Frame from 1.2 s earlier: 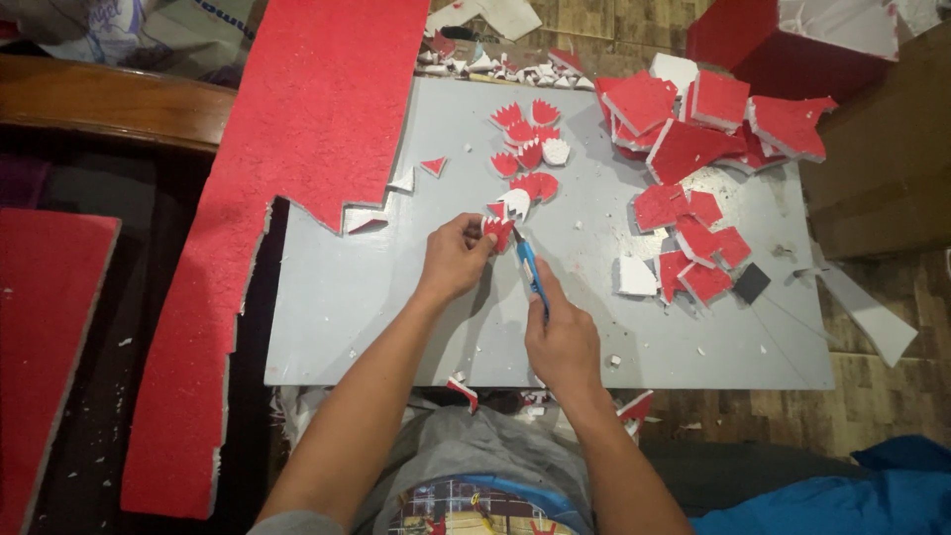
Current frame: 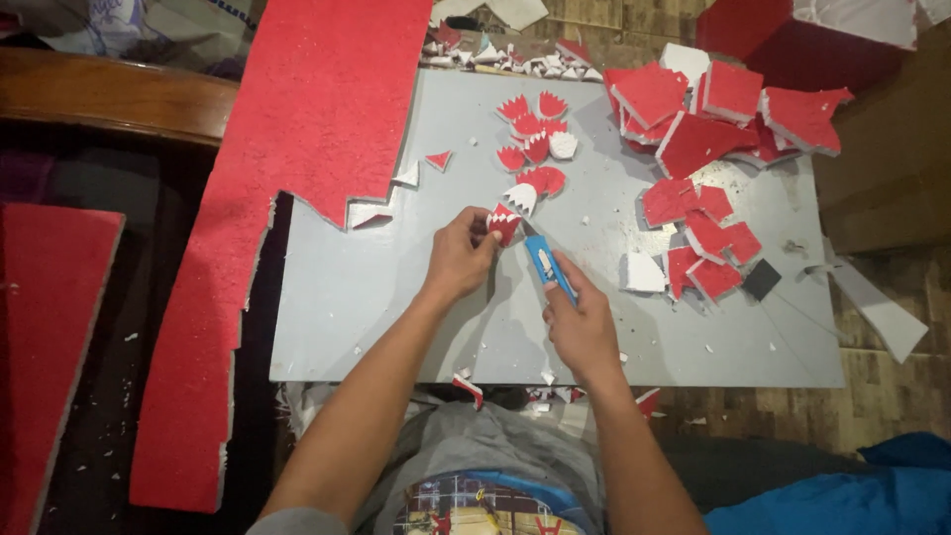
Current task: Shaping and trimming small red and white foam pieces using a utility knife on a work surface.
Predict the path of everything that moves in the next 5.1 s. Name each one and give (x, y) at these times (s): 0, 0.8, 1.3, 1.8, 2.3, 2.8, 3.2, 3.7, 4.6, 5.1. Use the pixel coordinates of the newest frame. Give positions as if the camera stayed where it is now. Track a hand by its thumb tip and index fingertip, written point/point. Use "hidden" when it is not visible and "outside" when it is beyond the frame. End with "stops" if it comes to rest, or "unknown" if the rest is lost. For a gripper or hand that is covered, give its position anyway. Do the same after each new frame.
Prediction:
blue utility knife: (547, 263) (605, 278) (580, 281) (540, 261) (526, 255) (519, 247) (516, 253) (519, 254) (511, 257) (507, 260)
left hand: (496, 238)/(495, 224) (497, 233)/(494, 224) (506, 226)/(502, 195) (488, 227)/(486, 209) (488, 227)/(488, 212) (487, 227)/(487, 211) (487, 228)/(487, 212) (489, 229)/(485, 214) stops
right hand: (552, 286)/(553, 260) (603, 309)/(611, 273) (582, 316)/(592, 271) (548, 296)/(552, 254) (538, 289)/(536, 248) (533, 287)/(530, 249) (528, 294)/(530, 254) (529, 293)/(528, 253) (522, 288)/(524, 251) (514, 293)/(519, 257)

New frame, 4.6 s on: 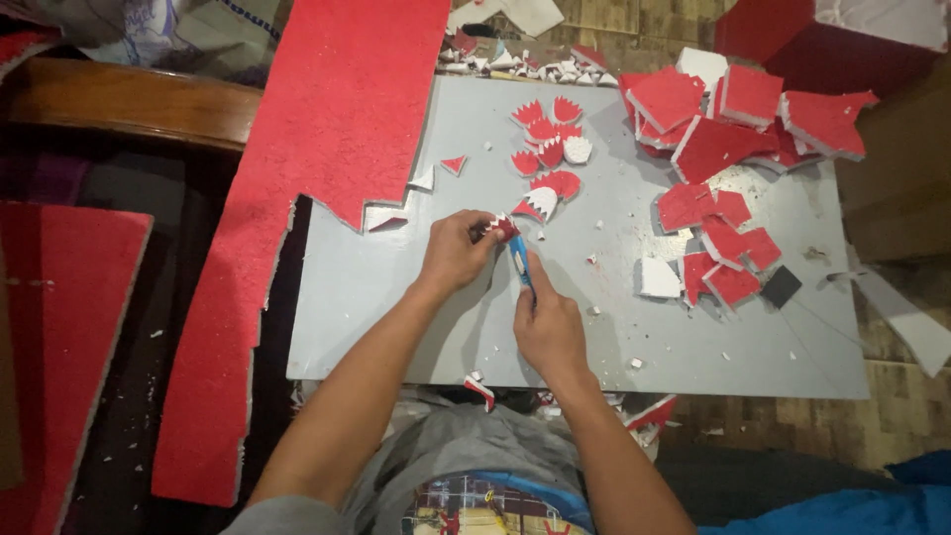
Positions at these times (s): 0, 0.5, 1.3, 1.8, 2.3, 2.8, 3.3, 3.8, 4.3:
blue utility knife: (520, 260) (516, 263) (526, 315) (532, 286) (522, 276) (537, 309) (634, 372) (650, 372) (674, 375)
small red toothed foam piece: (504, 229) (499, 226) (503, 226) (501, 224) (501, 223) (505, 221) (558, 275) (561, 239) (556, 172)
left hand: (496, 232)/(492, 220) (497, 234)/(491, 222) (500, 232)/(492, 216) (494, 231)/(491, 220) (494, 233)/(490, 220) (498, 228)/(491, 219) (556, 280)/(555, 257) (558, 249)/(563, 222) (560, 194)/(555, 174)
right hand: (530, 291)/(533, 254) (522, 296)/(528, 260) (525, 351)/(535, 307) (531, 320)/(541, 276) (522, 307)/(531, 267) (543, 352)/(546, 306) (621, 408)/(639, 368) (631, 401)/(648, 377) (653, 402)/(673, 381)

